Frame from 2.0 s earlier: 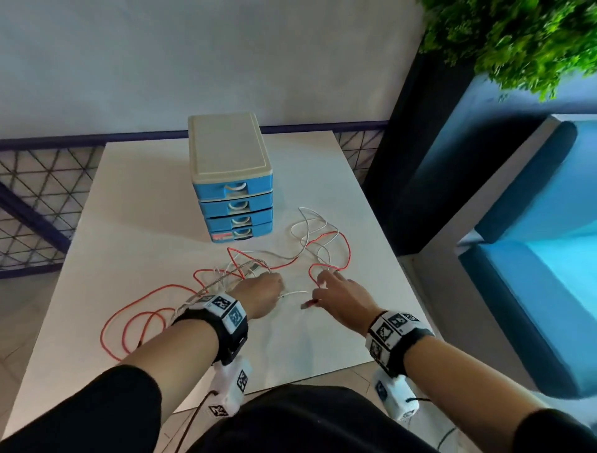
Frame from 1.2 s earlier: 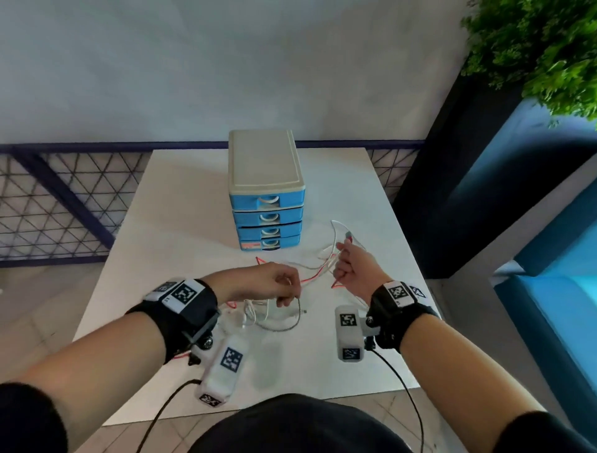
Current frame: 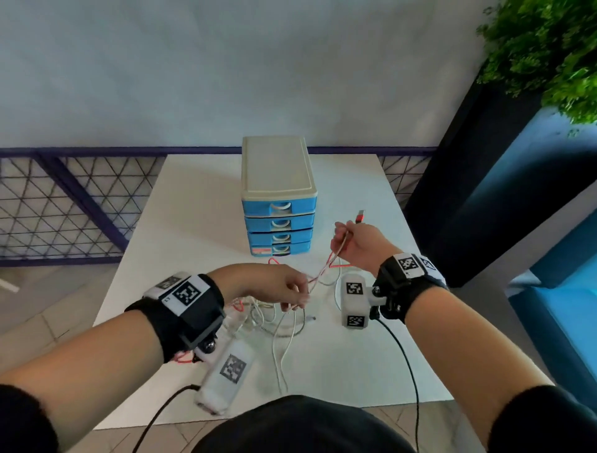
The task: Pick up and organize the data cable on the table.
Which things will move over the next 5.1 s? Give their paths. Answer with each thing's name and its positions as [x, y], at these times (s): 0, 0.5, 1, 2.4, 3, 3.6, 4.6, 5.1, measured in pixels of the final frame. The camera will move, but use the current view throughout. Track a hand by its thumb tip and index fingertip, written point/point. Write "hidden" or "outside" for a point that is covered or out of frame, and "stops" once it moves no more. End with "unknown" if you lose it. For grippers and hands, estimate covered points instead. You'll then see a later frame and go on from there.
bunch of red, white and grey data cables: [278, 313] [265, 300] [281, 302] [280, 285] [266, 300] [278, 294] [257, 285] [257, 287]
left hand: [311, 300]/[302, 307] [231, 294]/[227, 295] [273, 268]/[275, 279] [328, 212]/[310, 202] [313, 247]/[306, 256] [284, 261]/[271, 244] [219, 241]/[208, 264] [256, 198]/[251, 222]
right hand: [348, 225]/[340, 225] [361, 210]/[353, 209] [379, 220]/[377, 221] [323, 184]/[305, 197] [328, 168]/[318, 187] [366, 160]/[355, 173] [324, 189]/[325, 198] [263, 191]/[260, 206]

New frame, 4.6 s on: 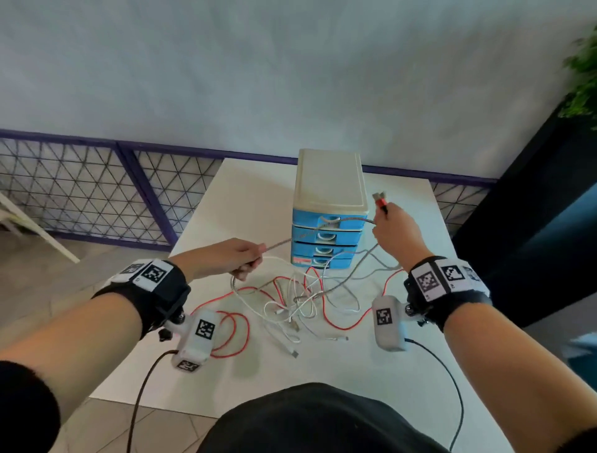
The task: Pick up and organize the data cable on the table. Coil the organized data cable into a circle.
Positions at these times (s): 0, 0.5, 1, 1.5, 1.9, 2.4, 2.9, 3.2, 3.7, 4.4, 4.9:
bunch of red, white and grey data cables: [298, 294] [301, 296] [307, 297] [310, 297] [309, 303] [310, 302] [314, 299] [312, 300] [300, 301] [285, 276] [296, 285]
left hand: [270, 245]/[256, 266] [312, 209]/[304, 231] [277, 252]/[269, 271] [324, 231]/[313, 238] [297, 220]/[297, 224] [335, 212]/[333, 186] [355, 233]/[358, 248] [357, 230]/[354, 249] [316, 274]/[305, 279] [281, 251]/[273, 257] [327, 256]/[331, 242]
right hand: [378, 208]/[377, 217] [320, 202]/[315, 217] [401, 159]/[393, 185] [328, 229]/[319, 235] [344, 225]/[342, 238] [341, 190]/[324, 211] [355, 178]/[345, 189] [361, 180]/[342, 186] [407, 159]/[398, 180] [390, 188]/[387, 202] [363, 196]/[345, 205]

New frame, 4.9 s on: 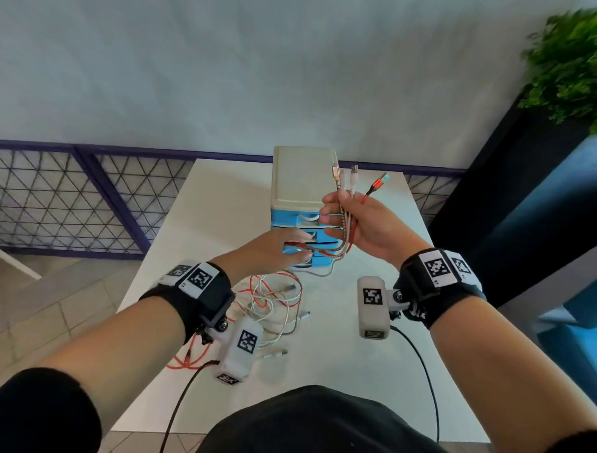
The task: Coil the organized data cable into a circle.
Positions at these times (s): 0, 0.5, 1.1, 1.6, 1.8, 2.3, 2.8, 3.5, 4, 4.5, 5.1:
bunch of red, white and grey data cables: [278, 288] [275, 288] [262, 297] [270, 300] [275, 300] [278, 300] [291, 287] [300, 286] [299, 288] [302, 290] [287, 287]
left hand: [309, 254]/[311, 240] [277, 263]/[280, 252] [208, 322]/[207, 313] [211, 348]/[209, 348] [236, 353]/[245, 355] [248, 368]/[251, 362] [272, 278]/[272, 282] [315, 243]/[313, 245] [324, 229]/[318, 217] [335, 213]/[344, 224] [312, 235]/[299, 260]
right hand: [341, 192]/[324, 202] [338, 177]/[334, 200] [304, 201]/[303, 225] [315, 222]/[311, 246] [313, 225]/[309, 249] [312, 230]/[310, 255] [339, 220]/[336, 224] [317, 201]/[299, 205] [321, 181]/[310, 191] [321, 175]/[314, 195] [376, 150]/[367, 161]

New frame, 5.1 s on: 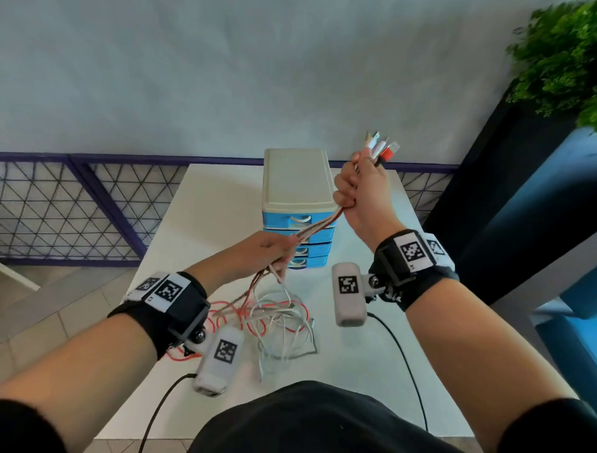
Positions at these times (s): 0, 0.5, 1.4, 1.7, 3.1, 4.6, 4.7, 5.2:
bunch of red, white and grey data cables: [278, 290] [284, 294] [277, 273] [291, 270] [282, 269] [282, 242] [285, 240] [315, 235]
left hand: [301, 238]/[290, 262] [294, 240]/[297, 253] [285, 234]/[272, 251] [293, 232]/[280, 246] [294, 243]/[273, 260] [282, 196]/[294, 238] [285, 205]/[285, 243] [304, 230]/[298, 241]
right hand: [362, 151]/[353, 162] [382, 153]/[374, 163] [325, 197]/[328, 214] [316, 213]/[316, 232] [306, 208]/[307, 220] [305, 193]/[309, 211] [308, 199]/[311, 213] [319, 195]/[316, 210]

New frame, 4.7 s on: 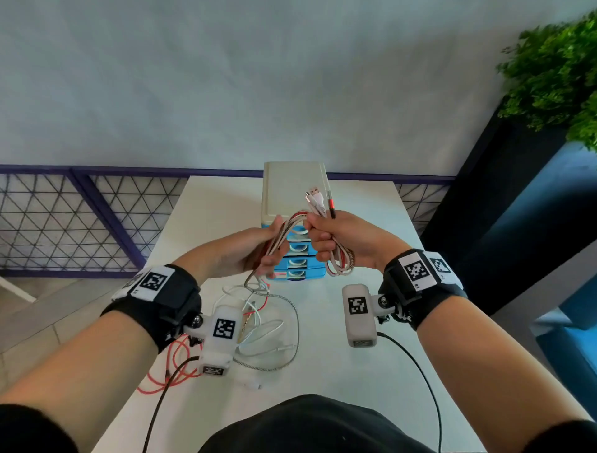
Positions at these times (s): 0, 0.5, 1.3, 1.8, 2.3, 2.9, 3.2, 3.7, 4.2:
bunch of red, white and grey data cables: [285, 252] [314, 247] [321, 245] [319, 258] [313, 256] [320, 262] [322, 256] [325, 243] [317, 227]
left hand: [285, 218]/[284, 255] [303, 242]/[297, 253] [331, 244]/[322, 273] [317, 263]/[303, 284] [296, 257]/[292, 273] [308, 253]/[295, 217] [308, 250]/[290, 228] [290, 243]/[283, 266] [294, 233]/[295, 250]
right hand: [307, 212]/[310, 226] [317, 208]/[315, 222] [326, 189]/[322, 207] [339, 182]/[331, 202] [344, 189]/[341, 202] [296, 237]/[290, 255] [295, 240]/[306, 253] [314, 229]/[313, 240] [321, 211]/[317, 218]

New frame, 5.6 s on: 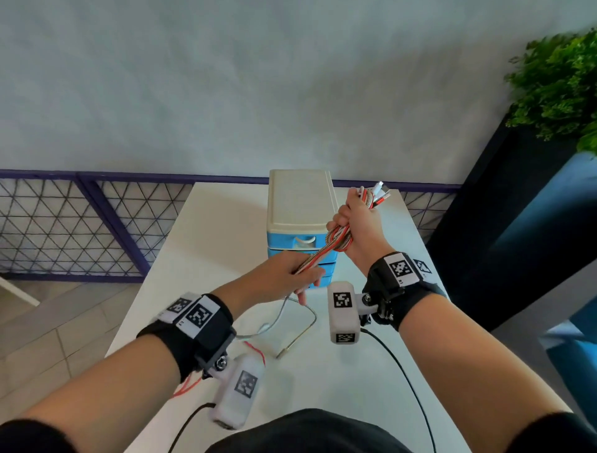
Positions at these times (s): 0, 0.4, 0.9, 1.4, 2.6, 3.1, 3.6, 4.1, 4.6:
bunch of red, white and grey data cables: [336, 241] [352, 245] [322, 259] [328, 257] [338, 248] [323, 255] [333, 246] [333, 244] [333, 237]
left hand: [323, 269]/[314, 285] [297, 269]/[291, 290] [299, 247]/[301, 243] [299, 249]/[289, 243] [263, 278]/[262, 288] [280, 237]/[306, 267] [311, 238]/[310, 256] [332, 249]/[323, 251] [334, 270]/[323, 295]
right hand: [350, 190]/[351, 204] [371, 193]/[371, 208] [301, 230]/[294, 246] [303, 246]/[308, 250] [312, 234]/[314, 236] [294, 249]/[297, 248] [320, 208]/[318, 233] [313, 225]/[319, 235] [319, 206]/[322, 217]

